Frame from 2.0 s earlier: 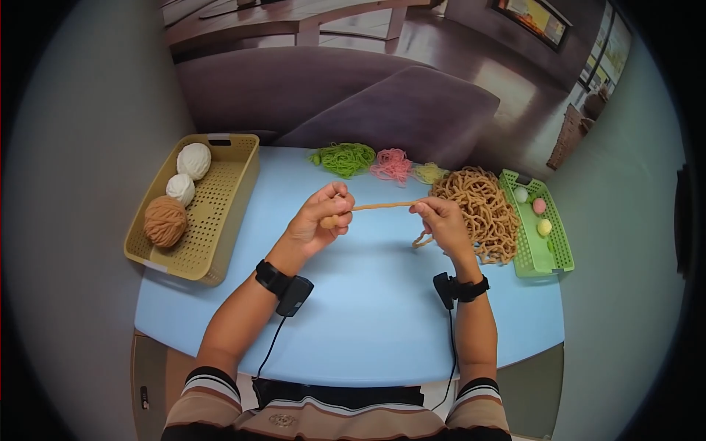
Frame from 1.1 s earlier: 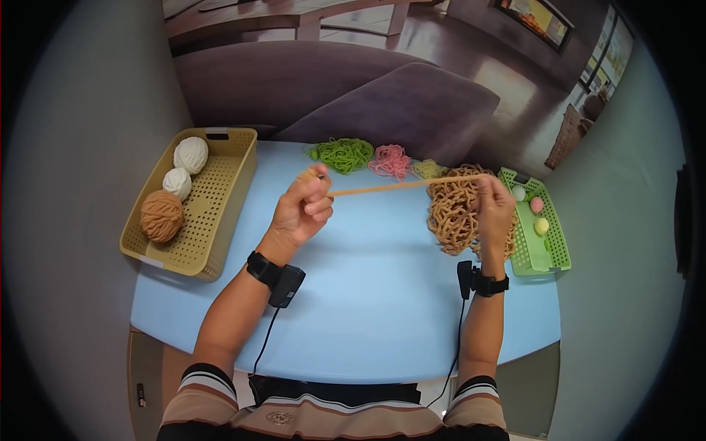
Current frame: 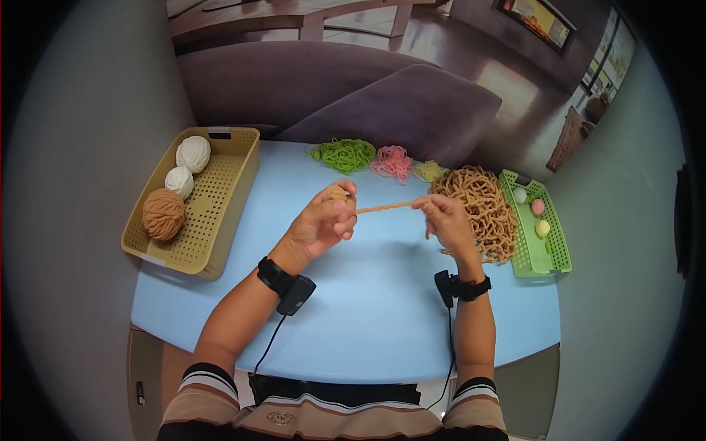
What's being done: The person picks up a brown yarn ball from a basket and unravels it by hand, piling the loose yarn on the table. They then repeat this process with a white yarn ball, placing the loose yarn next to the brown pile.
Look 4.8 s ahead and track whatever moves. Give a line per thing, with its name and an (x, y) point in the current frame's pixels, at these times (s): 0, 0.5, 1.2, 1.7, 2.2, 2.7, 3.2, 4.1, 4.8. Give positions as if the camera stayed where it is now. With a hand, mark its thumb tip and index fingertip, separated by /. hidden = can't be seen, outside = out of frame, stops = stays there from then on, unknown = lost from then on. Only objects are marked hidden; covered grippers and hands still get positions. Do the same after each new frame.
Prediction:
left hand: (343, 204)/(351, 192) (351, 196)/(348, 191) (353, 195)/(354, 185) (364, 211)/(369, 202) (358, 206)/(358, 197) (358, 207)/(360, 200) (340, 196)/(341, 186) (353, 201)/(352, 195) (331, 188)/(328, 179)
right hand: (422, 203)/(414, 209) (454, 189)/(444, 191) (476, 188)/(481, 171) (376, 233)/(369, 223) (402, 210)/(397, 214) (422, 200)/(412, 205) (435, 192)/(427, 198) (478, 205)/(485, 186) (469, 186)/(461, 187)

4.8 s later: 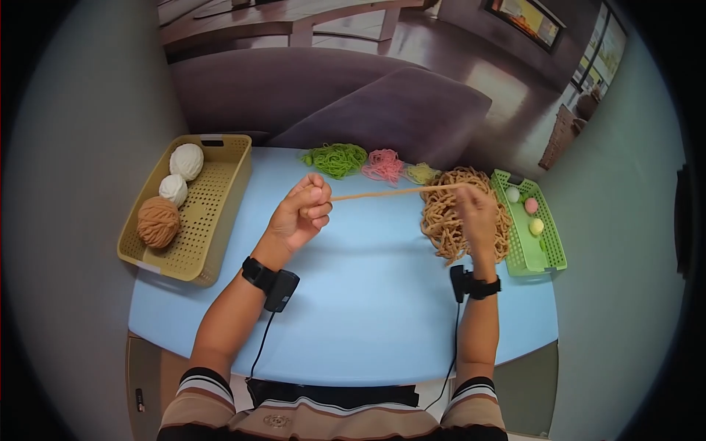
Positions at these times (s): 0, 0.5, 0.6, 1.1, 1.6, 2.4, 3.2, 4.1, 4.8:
thick brown yarn: (463, 214) (473, 213) (468, 214) (465, 215) (473, 214) (485, 225) (470, 217) stops
left hand: (321, 193)/(317, 184) (337, 208)/(345, 200) (339, 212)/(351, 205) (331, 208)/(339, 207) (334, 200)/(345, 200) (499, 199)/(497, 174) (390, 219)/(397, 215) (387, 208)/(394, 207) (390, 211)/(397, 209)
right hand: (458, 187)/(451, 188) (405, 215)/(411, 182) (369, 240)/(365, 217) (546, 189)/(539, 182) (438, 225)/(439, 198) (533, 181)/(535, 162) (467, 262)/(484, 240) (527, 232)/(524, 231) (532, 277)/(527, 262)

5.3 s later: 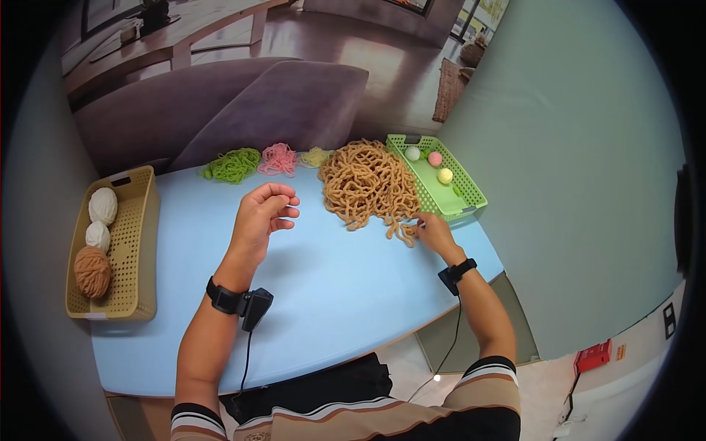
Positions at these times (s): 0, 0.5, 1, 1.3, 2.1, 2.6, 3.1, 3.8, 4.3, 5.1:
left hand: (285, 197)/(292, 195) (282, 196)/(289, 192) (279, 193)/(285, 190) (285, 197)/(291, 194) (285, 197)/(290, 193) (329, 198)/(335, 195) (401, 222)/(406, 221) (386, 152)/(385, 154) (379, 145)/(387, 133) (377, 190)/(382, 174)
right hand: (416, 229)/(416, 218) (387, 232)/(397, 231) (411, 166)/(412, 169) (413, 233)/(413, 228) (411, 238)/(423, 238) (419, 242)/(422, 242) (433, 219)/(433, 217) (441, 237)/(443, 242) (439, 230)/(442, 231) (419, 230)/(411, 228)

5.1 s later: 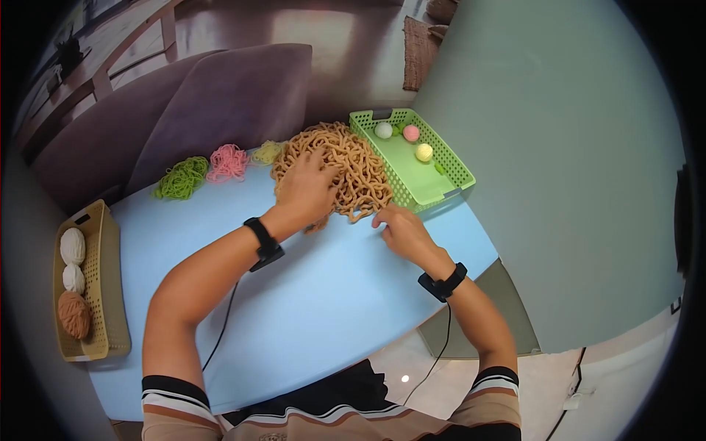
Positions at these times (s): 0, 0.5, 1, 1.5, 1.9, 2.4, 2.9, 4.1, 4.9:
large white yarn ball: (73, 246) (73, 246) (73, 246) (73, 246) (73, 246) (73, 246) (73, 246) (74, 246) (54, 206)
left hand: (331, 188)/(334, 167) (315, 196)/(316, 191) (219, 230)/(228, 231) (180, 253)/(191, 253) (136, 260)/(147, 260) (131, 265)/(141, 263) (147, 266)/(156, 264) (62, 240)/(64, 243) (39, 217)/(43, 201)
right hand: (388, 228)/(378, 226) (373, 217)/(365, 213) (247, 300)/(239, 297) (387, 232)/(385, 223) (400, 225)/(386, 213) (221, 250)/(214, 239) (179, 268)/(176, 265) (50, 236)/(66, 230) (42, 204)/(55, 186)

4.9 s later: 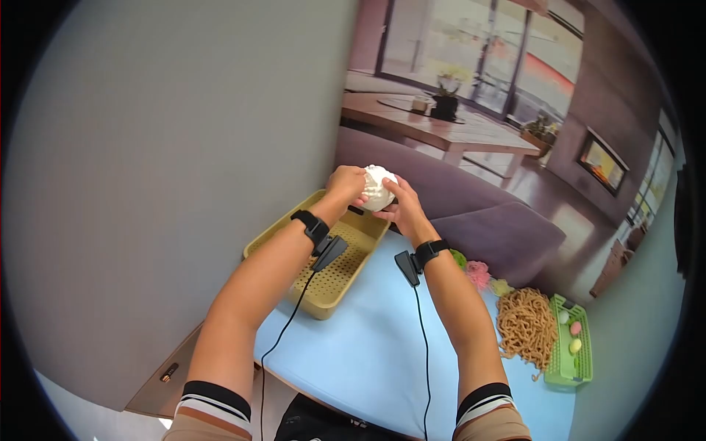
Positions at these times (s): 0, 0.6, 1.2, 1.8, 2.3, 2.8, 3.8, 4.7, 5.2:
large white yarn ball: (376, 187) (474, 295) (446, 297) (445, 298) (446, 297) (446, 300) (439, 293) (439, 302) (432, 304)
left hand: (362, 178)/(366, 171) (472, 298)/(470, 276) (447, 312)/(441, 277) (450, 309)/(439, 281) (440, 302)/(438, 280) (440, 301)/(440, 284) (432, 284)/(437, 284) (426, 290)/(439, 282) (421, 290)/(439, 282)
right hand: (385, 180)/(387, 177) (480, 315)/(498, 279) (466, 298)/(466, 293) (457, 307)/(459, 307) (457, 309)/(461, 306) (459, 308)/(461, 307) (451, 318)/(451, 317) (459, 317)/(457, 295) (446, 318)/(439, 311)

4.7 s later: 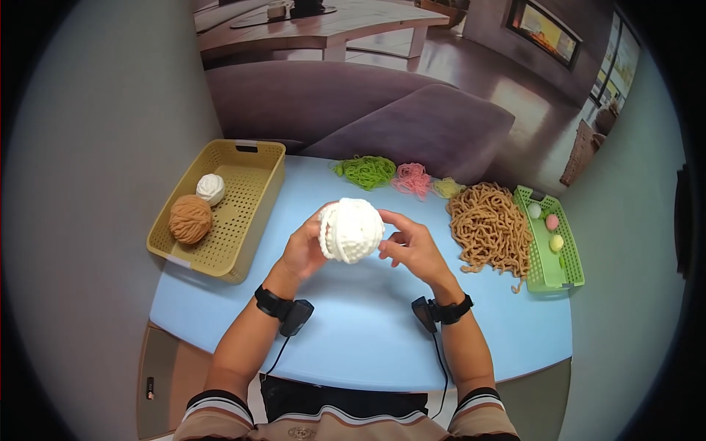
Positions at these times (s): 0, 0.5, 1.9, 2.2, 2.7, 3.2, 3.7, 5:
large white yarn ball: (352, 229) (347, 233) (364, 239) (356, 234) (349, 214) (359, 223) (378, 246) (373, 225)
left hand: (321, 222)/(345, 204) (314, 224)/(345, 205) (344, 230)/(358, 212) (349, 228)/(350, 215) (334, 213)/(344, 199) (333, 224)/(353, 214) (355, 251)/(375, 216) (372, 214)/(366, 207)
right hand: (381, 245)/(374, 215) (369, 246)/(360, 239) (386, 237)/(377, 225) (453, 199)/(447, 191) (371, 244)/(374, 218) (350, 264)/(350, 250) (371, 247)/(369, 231) (429, 220)/(433, 192)

